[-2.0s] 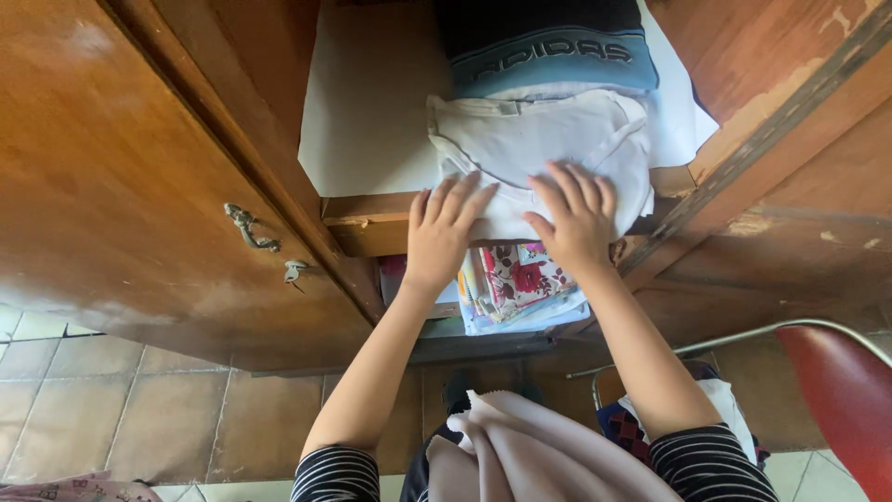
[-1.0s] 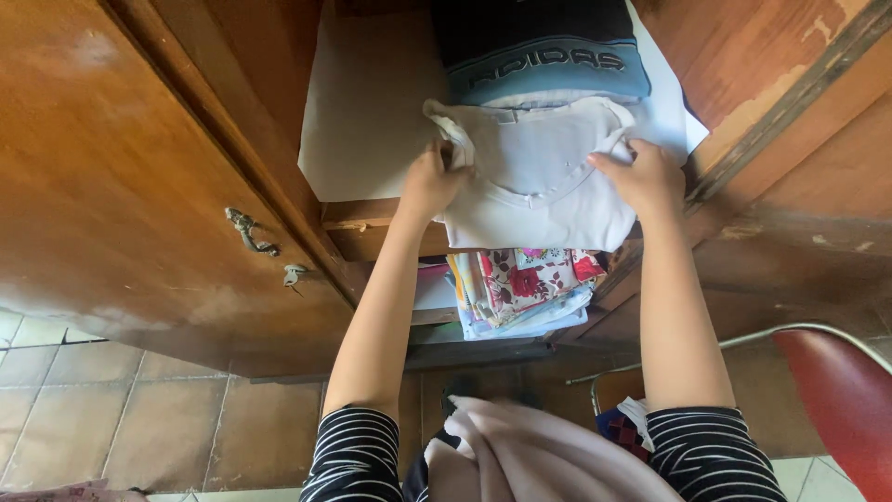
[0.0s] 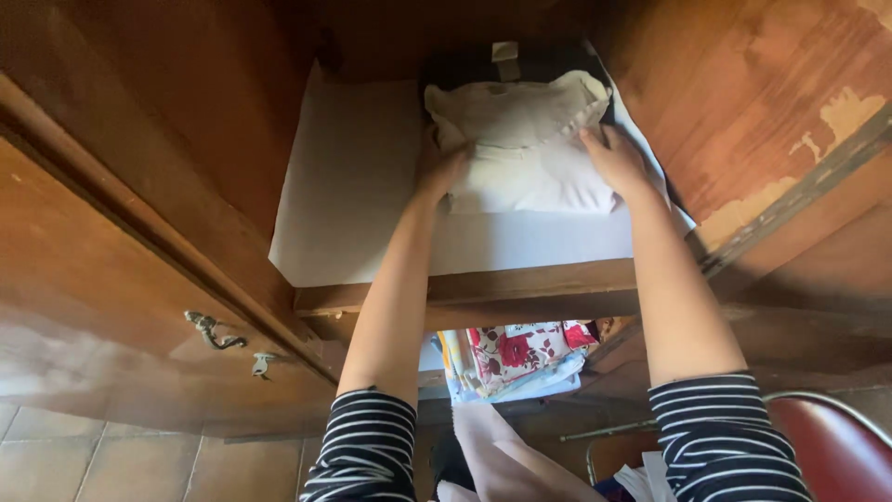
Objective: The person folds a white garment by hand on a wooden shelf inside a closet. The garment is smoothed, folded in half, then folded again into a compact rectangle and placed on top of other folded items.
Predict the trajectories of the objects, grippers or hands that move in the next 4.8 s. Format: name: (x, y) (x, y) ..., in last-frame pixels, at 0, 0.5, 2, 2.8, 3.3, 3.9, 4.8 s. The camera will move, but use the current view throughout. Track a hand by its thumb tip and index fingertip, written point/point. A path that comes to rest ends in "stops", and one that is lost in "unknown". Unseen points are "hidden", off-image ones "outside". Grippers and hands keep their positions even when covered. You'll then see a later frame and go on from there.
white folded T-shirt: (521, 145) (517, 160) (523, 222) (504, 193) (504, 210) (502, 212) (498, 220)
folded clothes stack with black and blue Adidas shirt: (505, 67) (505, 67) (511, 348) (499, 327) (493, 382) stops
left hand: (475, 142)/(437, 126) (464, 163)/(432, 139) (434, 221)/(418, 141) (450, 229)/(411, 178) (437, 268)/(401, 209) (519, 238)/(506, 180) (464, 257)/(460, 215)
right hand: (577, 128)/(597, 130) (577, 154)/(597, 155) (615, 193)/(633, 165) (597, 212)/(622, 173) (608, 246)/(622, 216) (546, 225)/(546, 186) (508, 283)/(492, 250)

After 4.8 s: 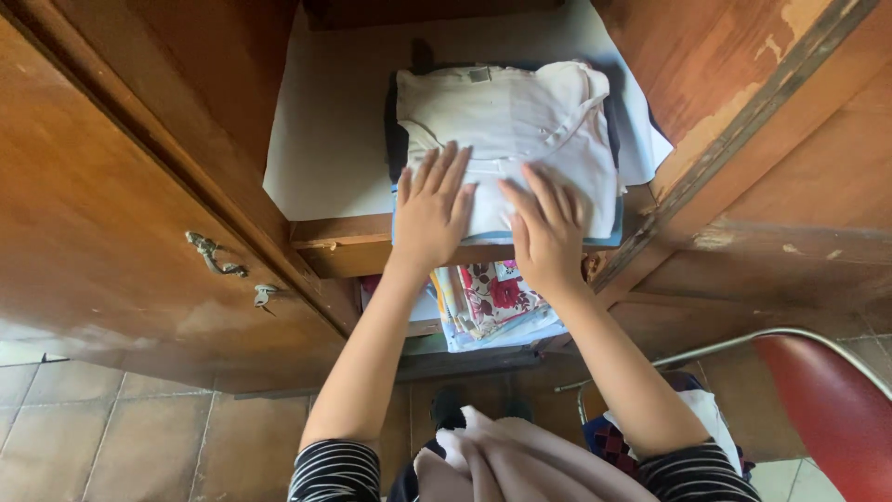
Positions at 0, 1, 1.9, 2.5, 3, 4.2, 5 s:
left hand: (472, 186)/(469, 146) (431, 119)/(405, 102) (418, 166)/(408, 136) (409, 175)/(397, 145) (505, 154)/(505, 124) (579, 168)/(572, 130) (576, 205)/(579, 173)
right hand: (515, 209)/(500, 178) (521, 163)/(506, 145) (531, 218)/(535, 177) (612, 223)/(593, 216) (586, 143)/(577, 114) (617, 79)/(625, 50) (584, 122)/(590, 103)

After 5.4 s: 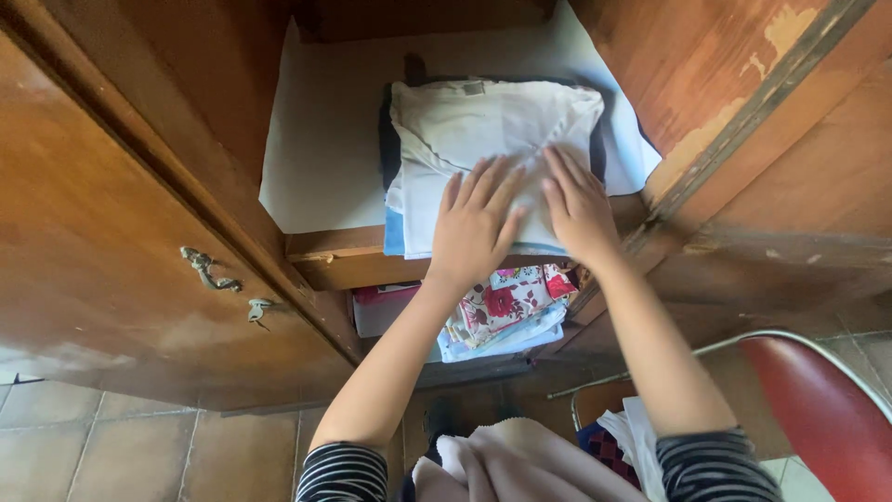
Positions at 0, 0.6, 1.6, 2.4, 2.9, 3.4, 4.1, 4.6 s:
left hand: (526, 208)/(524, 168) (475, 199)/(473, 180) (426, 240)/(438, 230) (411, 167)/(407, 172) (407, 145)/(395, 128) (496, 147)/(502, 124) (471, 134)/(465, 96) (503, 199)/(491, 142)
right hand: (551, 178)/(552, 146) (515, 193)/(510, 164) (495, 242)/(477, 237) (477, 192)/(473, 173) (485, 182)/(475, 160) (518, 149)/(510, 123) (528, 135)/(534, 110) (538, 190)/(544, 152)

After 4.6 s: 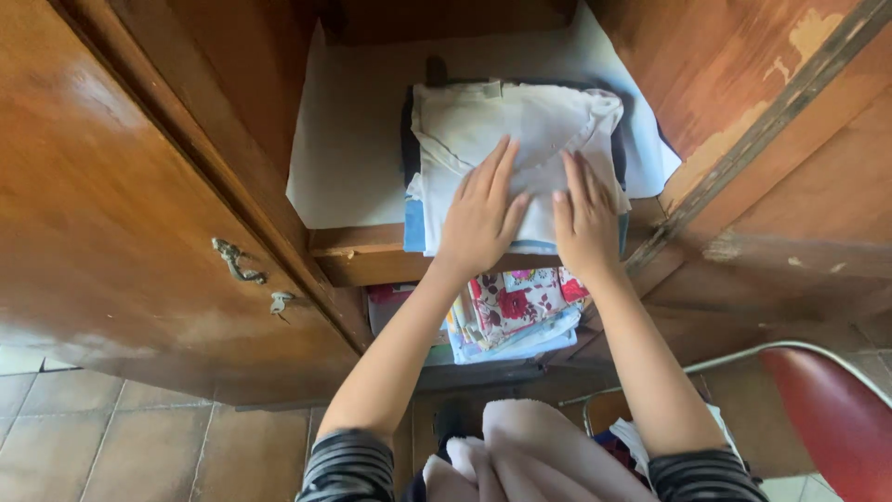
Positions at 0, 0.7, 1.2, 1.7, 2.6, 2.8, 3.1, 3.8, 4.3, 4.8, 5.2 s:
left hand: (523, 195)/(512, 138) (503, 187)/(497, 147) (443, 220)/(435, 193) (432, 199)/(415, 232) (517, 176)/(512, 167) (562, 194)/(559, 168) (565, 196)/(564, 164) (566, 166)/(564, 131) (567, 176)/(566, 148) (528, 151)/(517, 102) (454, 164)/(436, 131)
right hand: (559, 187)/(565, 149) (539, 182)/(538, 148) (556, 224)/(548, 195) (501, 227)/(485, 200) (560, 218)/(551, 182) (589, 232)/(580, 197) (635, 211)/(617, 193) (584, 173)/(580, 149) (586, 143)/(590, 114) (596, 137)/(596, 98) (560, 165)/(550, 135)

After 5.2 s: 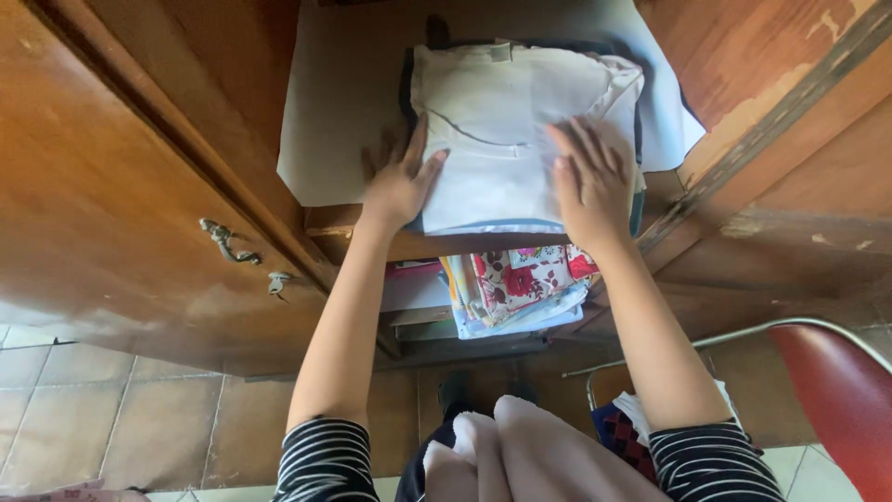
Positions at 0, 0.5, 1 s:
left hand: (448, 154)/(428, 119) (525, 129)/(520, 93) (478, 88)/(466, 62)
right hand: (557, 153)/(547, 120) (540, 124)/(529, 95) (571, 101)/(568, 83)

